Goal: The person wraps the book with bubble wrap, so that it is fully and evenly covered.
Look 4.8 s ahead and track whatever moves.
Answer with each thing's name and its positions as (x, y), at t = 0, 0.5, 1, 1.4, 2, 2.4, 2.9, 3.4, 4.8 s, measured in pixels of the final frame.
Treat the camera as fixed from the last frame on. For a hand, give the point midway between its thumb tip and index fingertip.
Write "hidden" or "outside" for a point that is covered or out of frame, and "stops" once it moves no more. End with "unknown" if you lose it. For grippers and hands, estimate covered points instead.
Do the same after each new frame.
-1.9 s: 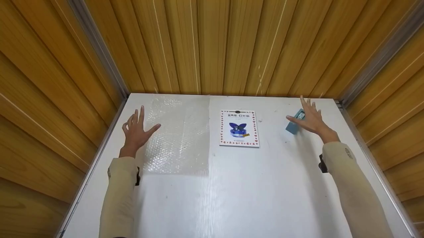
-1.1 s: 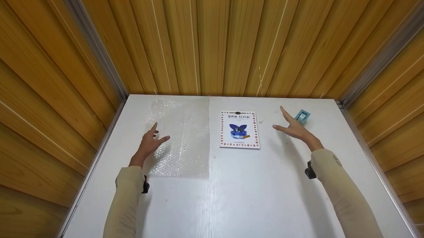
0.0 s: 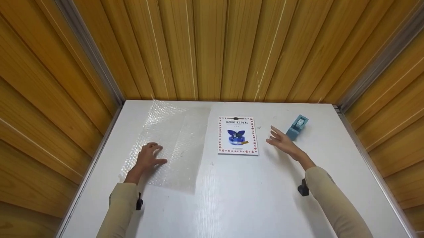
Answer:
left hand: (167, 156) (161, 155) (161, 156) (160, 155) (198, 142) (220, 146) (225, 148) (225, 145) (226, 139)
right hand: (273, 135) (272, 136) (271, 137) (270, 138) (266, 141) (262, 145) (258, 146) (258, 147) (259, 143)

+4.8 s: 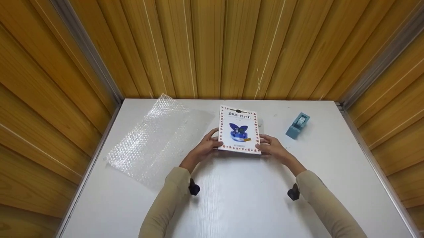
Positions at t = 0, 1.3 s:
white book with blue butterfly cover: (239, 130) (197, 127)
left hand: (225, 138) (183, 140)
right hand: (260, 142) (221, 137)

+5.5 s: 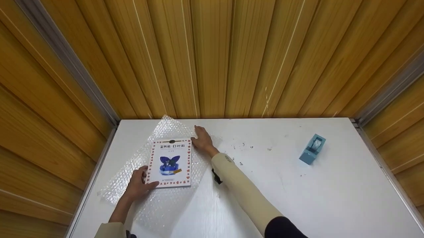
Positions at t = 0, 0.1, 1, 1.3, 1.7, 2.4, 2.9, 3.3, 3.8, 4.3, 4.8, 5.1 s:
left hand: (156, 177) (156, 177) (156, 177) (156, 176) (157, 169) (162, 173) (163, 174) (164, 172) stops
right hand: (197, 134) (198, 133) (193, 136) (193, 138) (193, 143) (195, 145) (202, 162) (200, 189) (189, 203) (181, 216) (180, 207) (182, 201)

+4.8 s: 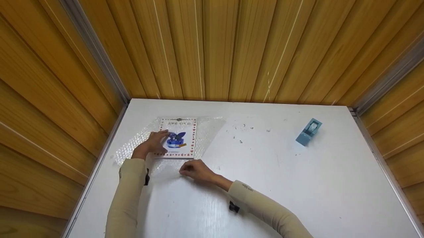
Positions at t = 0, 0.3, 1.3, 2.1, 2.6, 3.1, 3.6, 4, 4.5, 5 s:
clear bubble wrap sheet: (171, 147) (171, 144) (173, 140) stops
left hand: (171, 144) (172, 144) (177, 138) (174, 141) (177, 137) (178, 141) stops
right hand: (184, 175) (185, 170) (188, 159) (192, 149) (206, 143) (220, 141) (214, 138) (220, 125) (219, 123) (212, 119)

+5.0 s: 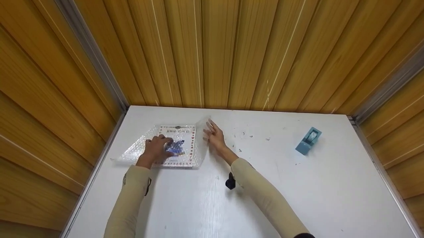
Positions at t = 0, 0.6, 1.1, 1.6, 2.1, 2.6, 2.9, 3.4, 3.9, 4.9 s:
left hand: (177, 150) (177, 149) (177, 149) (177, 150) (177, 149) (179, 146) (180, 147) (180, 148) (179, 148) (167, 150)
right hand: (211, 128) (192, 133) (195, 143) (196, 145) (190, 149) (190, 149) (190, 144) (189, 142) (188, 145) (187, 146)

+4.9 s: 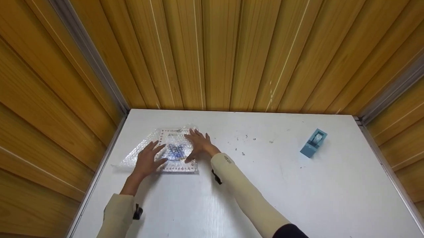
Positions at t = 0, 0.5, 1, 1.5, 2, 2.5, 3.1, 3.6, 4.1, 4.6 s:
clear bubble wrap sheet: (168, 151) (168, 151) (168, 151) (169, 150) (173, 150) (177, 150) stops
left hand: (168, 154) (122, 174) (132, 171) (143, 161) (156, 156) (171, 162) (172, 159) (172, 155) (177, 153) (179, 152)

